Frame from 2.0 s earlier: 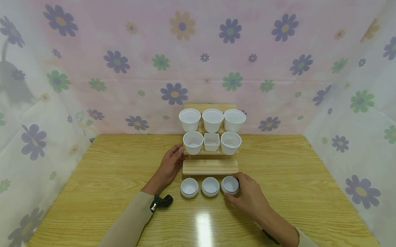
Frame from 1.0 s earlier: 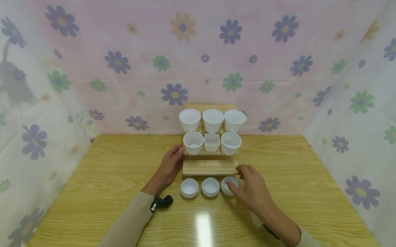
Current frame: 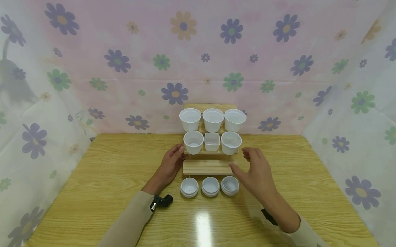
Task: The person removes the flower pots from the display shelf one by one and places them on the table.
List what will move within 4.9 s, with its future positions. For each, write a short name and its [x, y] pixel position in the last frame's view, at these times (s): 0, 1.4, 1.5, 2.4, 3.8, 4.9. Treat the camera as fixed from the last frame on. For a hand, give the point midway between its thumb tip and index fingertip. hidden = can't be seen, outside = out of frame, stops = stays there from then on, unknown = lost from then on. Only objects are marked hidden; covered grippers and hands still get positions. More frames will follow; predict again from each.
round white flower pot: [231, 143] [231, 142] [230, 142] [231, 142] [227, 151] [212, 164]
right hand: [232, 158] [228, 143] [228, 143] [226, 143] [222, 153] [208, 166]

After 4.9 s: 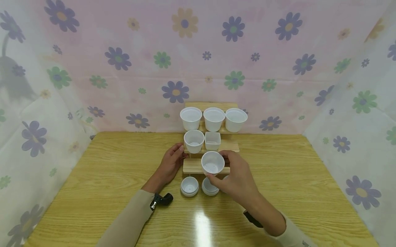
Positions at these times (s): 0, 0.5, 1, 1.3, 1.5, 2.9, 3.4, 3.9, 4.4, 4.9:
round white flower pot: [213, 163] [207, 170] [203, 176] [200, 180] [198, 183] [190, 200] [188, 203] stops
right hand: [208, 166] [203, 172] [198, 178] [195, 182] [194, 184] [185, 201] [183, 205] [182, 205] [182, 202] [190, 184]

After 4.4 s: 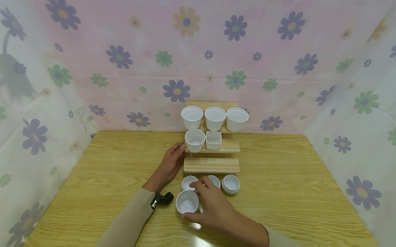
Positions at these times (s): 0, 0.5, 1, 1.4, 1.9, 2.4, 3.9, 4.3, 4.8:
right hand: [183, 201] [191, 184] [203, 166] [209, 156] [213, 146] [213, 142] [213, 140] [213, 142] [213, 144]

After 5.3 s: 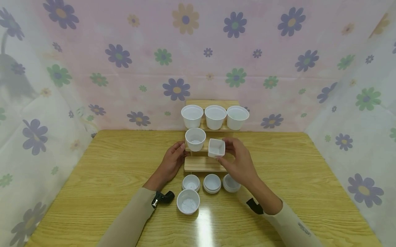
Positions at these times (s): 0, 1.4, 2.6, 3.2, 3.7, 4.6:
square white flower pot: [217, 148] [217, 170] [217, 190] [215, 198] [213, 201] [213, 200]
right hand: [216, 150] [217, 172] [216, 192] [214, 200] stops

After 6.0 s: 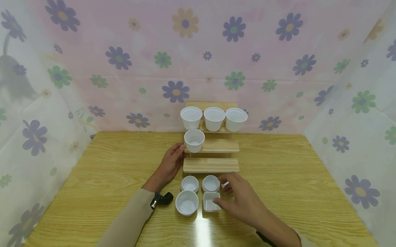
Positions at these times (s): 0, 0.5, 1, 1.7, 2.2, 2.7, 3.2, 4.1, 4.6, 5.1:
right hand: [212, 191] [211, 179] [209, 169] [205, 153] [202, 147] [200, 143] [194, 141] stops

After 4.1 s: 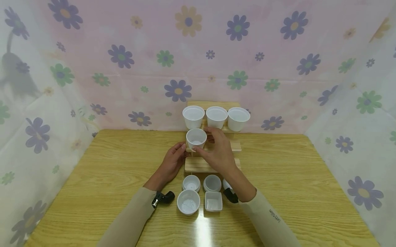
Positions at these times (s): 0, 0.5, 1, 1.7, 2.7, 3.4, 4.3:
round white flower pot: [196, 139] [196, 139] [199, 141] [202, 145] [208, 152] [214, 161] [220, 173]
right hand: [194, 139] [194, 139] [196, 140] [198, 144] [205, 152] [211, 162] [215, 173]

